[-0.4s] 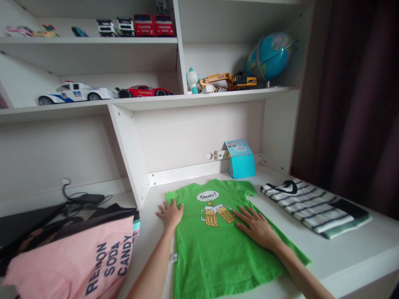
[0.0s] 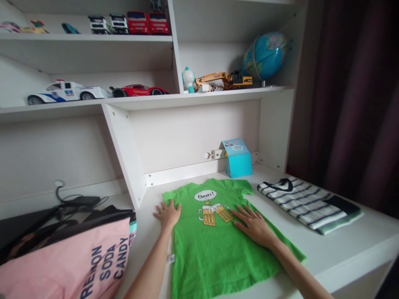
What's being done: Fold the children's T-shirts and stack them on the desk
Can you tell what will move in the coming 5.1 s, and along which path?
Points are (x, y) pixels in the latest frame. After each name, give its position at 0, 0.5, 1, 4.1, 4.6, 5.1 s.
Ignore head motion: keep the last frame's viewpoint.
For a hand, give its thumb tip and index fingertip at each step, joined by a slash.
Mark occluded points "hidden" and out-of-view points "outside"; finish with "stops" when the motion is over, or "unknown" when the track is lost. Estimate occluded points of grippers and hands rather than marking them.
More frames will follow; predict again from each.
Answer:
green T-shirt: (218, 235) (218, 235) (223, 234) (233, 227) (228, 224) (222, 226)
left hand: (179, 204)/(171, 201) (179, 206)/(169, 201) (171, 203)/(169, 195) unknown

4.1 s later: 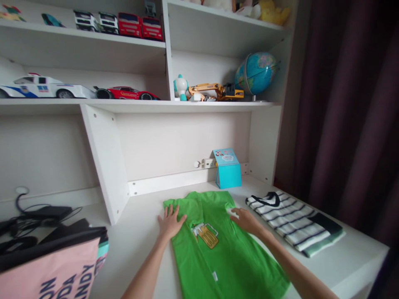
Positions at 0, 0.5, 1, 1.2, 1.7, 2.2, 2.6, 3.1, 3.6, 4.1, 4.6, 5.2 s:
green T-shirt: (219, 246) (214, 242) (207, 247) (208, 249) (209, 255) (207, 249) (208, 251) (208, 248) (209, 252) (208, 252) (207, 251) (209, 248)

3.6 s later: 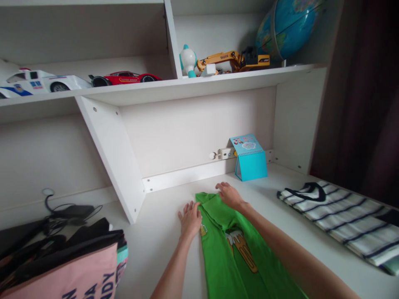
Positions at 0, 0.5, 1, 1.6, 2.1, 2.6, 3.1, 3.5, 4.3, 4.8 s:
green T-shirt: (237, 252) (235, 251) (235, 251) (237, 247) (236, 248) (246, 278) (251, 288) (256, 296) (238, 251) (234, 243)
left hand: (197, 212)/(199, 204) (195, 213)/(197, 199) (210, 212)/(205, 203) (200, 210)/(199, 202) (202, 212)/(193, 202) (204, 216)/(198, 204) outside outside (211, 231)/(205, 230) (203, 224)/(198, 220)
right hand: (218, 193)/(217, 188) (212, 198)/(214, 194) (222, 199)/(222, 191) (226, 200)/(227, 196) (225, 202)/(224, 194) outside outside outside (240, 212)/(245, 216) (237, 209)/(238, 206)

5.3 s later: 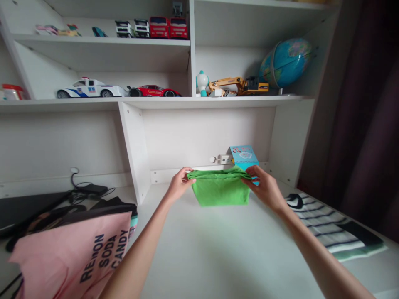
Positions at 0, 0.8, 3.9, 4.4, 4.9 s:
green T-shirt: (220, 185) (235, 229) (312, 221) stops
black T-shirt: (106, 207) (106, 207) (106, 207) (107, 208) (135, 158)
left hand: (195, 182)/(194, 174) (220, 247)/(224, 254) (182, 212)/(185, 215) (186, 219)/(191, 216) (185, 219)/(191, 211)
right hand: (242, 182)/(243, 178) (254, 248)/(247, 244) (221, 198)/(219, 202) (113, 209)/(118, 208) (158, 124)/(159, 131)

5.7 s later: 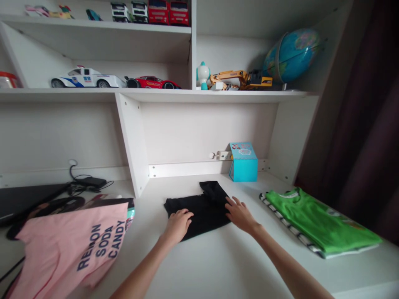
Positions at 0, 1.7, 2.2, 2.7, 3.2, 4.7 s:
black T-shirt: (199, 211) (249, 264) (263, 178) (230, 237) (225, 230) (220, 242)
left hand: (189, 220)/(194, 217) (185, 228)/(187, 222) (190, 152)/(192, 151) (186, 197)/(193, 192) (181, 199)/(178, 194) (185, 195)/(185, 188)
right hand: (228, 214)/(222, 209) (319, 243)/(310, 230) (328, 201)/(301, 190) (236, 235)/(225, 231) (233, 246)/(227, 228) (236, 240)/(238, 224)

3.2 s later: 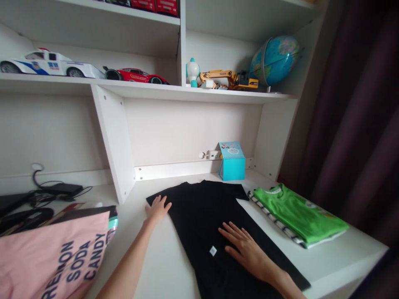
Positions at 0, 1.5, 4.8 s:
black T-shirt: (218, 233) (213, 246) (229, 238)
left hand: (171, 203)/(167, 197) (175, 199)/(175, 192) (195, 190)/(197, 187)
right hand: (226, 249)/(219, 230) (228, 241)/(230, 225) unknown

